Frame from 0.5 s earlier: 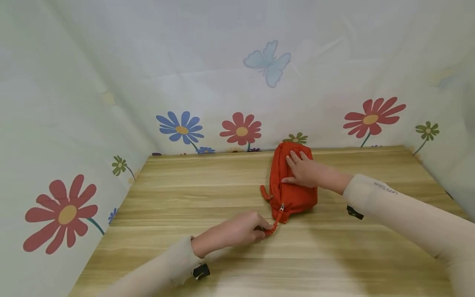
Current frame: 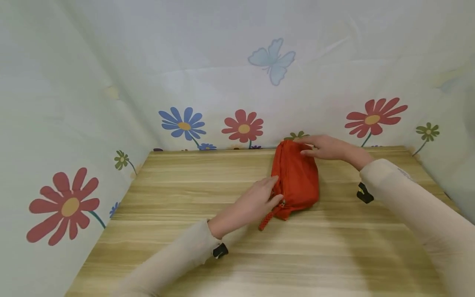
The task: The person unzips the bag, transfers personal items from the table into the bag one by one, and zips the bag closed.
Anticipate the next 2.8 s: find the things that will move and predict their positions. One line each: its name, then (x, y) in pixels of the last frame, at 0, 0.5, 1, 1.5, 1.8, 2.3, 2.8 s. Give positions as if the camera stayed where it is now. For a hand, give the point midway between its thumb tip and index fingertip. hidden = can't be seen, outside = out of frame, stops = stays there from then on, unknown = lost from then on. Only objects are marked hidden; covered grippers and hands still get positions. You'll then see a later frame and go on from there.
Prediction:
red zippered pouch: (295, 178) (294, 178) (283, 182) (279, 182) (276, 181) (277, 183) hidden
left hand: (275, 186) (292, 179) (269, 184) (265, 176) (273, 169) (274, 172) unknown
right hand: (292, 149) (285, 152) (286, 157) (290, 160) (288, 161) (287, 166) unknown

